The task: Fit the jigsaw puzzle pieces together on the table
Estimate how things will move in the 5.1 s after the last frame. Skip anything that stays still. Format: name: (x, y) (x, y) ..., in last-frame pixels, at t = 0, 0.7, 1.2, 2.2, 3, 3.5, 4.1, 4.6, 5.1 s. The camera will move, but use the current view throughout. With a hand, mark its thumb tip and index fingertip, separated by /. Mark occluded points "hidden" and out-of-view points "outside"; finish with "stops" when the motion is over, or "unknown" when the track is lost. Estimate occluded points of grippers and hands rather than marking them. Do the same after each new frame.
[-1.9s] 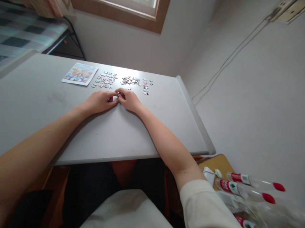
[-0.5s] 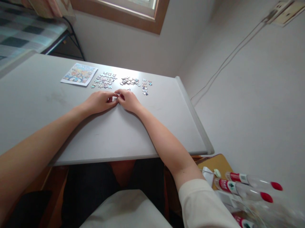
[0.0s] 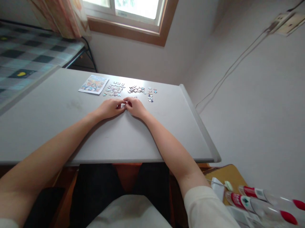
small jigsaw piece: (126, 103) (127, 102) (130, 99) (124, 95) (102, 92) (100, 94) stops
left hand: (124, 108)/(125, 107) (125, 107)/(126, 106) (124, 107)/(126, 106) (124, 97)/(123, 96) (104, 95)/(105, 93) (103, 97)/(101, 97) (108, 95)/(108, 94) (125, 107)/(126, 108) (105, 98)/(98, 97)
right hand: (127, 104)/(123, 102) (128, 103)/(124, 102) (131, 99)/(128, 99) (128, 97)/(128, 98) (134, 99)/(129, 97) (134, 99)/(130, 98) (138, 98)/(137, 94) (135, 101)/(134, 99) (134, 102)/(134, 100)

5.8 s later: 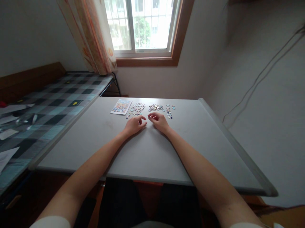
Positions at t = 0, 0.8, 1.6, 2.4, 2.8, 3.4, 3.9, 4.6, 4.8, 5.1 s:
small jigsaw piece: (150, 117) (146, 119) (146, 120) (147, 120) (146, 120) (146, 120) (174, 113) stops
right hand: (149, 118)/(148, 117) (149, 120)/(147, 120) (149, 121)/(147, 122) (149, 121)/(147, 123) (148, 121)/(146, 122) (148, 120)/(147, 122) (176, 113)/(176, 115) (176, 114)/(173, 113) (175, 114)/(172, 112) (175, 113)/(173, 110)

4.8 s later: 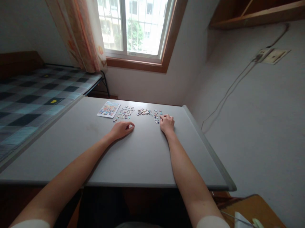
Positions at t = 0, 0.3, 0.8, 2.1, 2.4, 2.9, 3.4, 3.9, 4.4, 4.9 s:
right hand: (162, 119)/(159, 117) (161, 118)/(160, 115) (135, 123)/(135, 117) (139, 126)/(140, 125) (138, 125)/(139, 125) (136, 126)/(136, 126) (138, 127)/(135, 126) stops

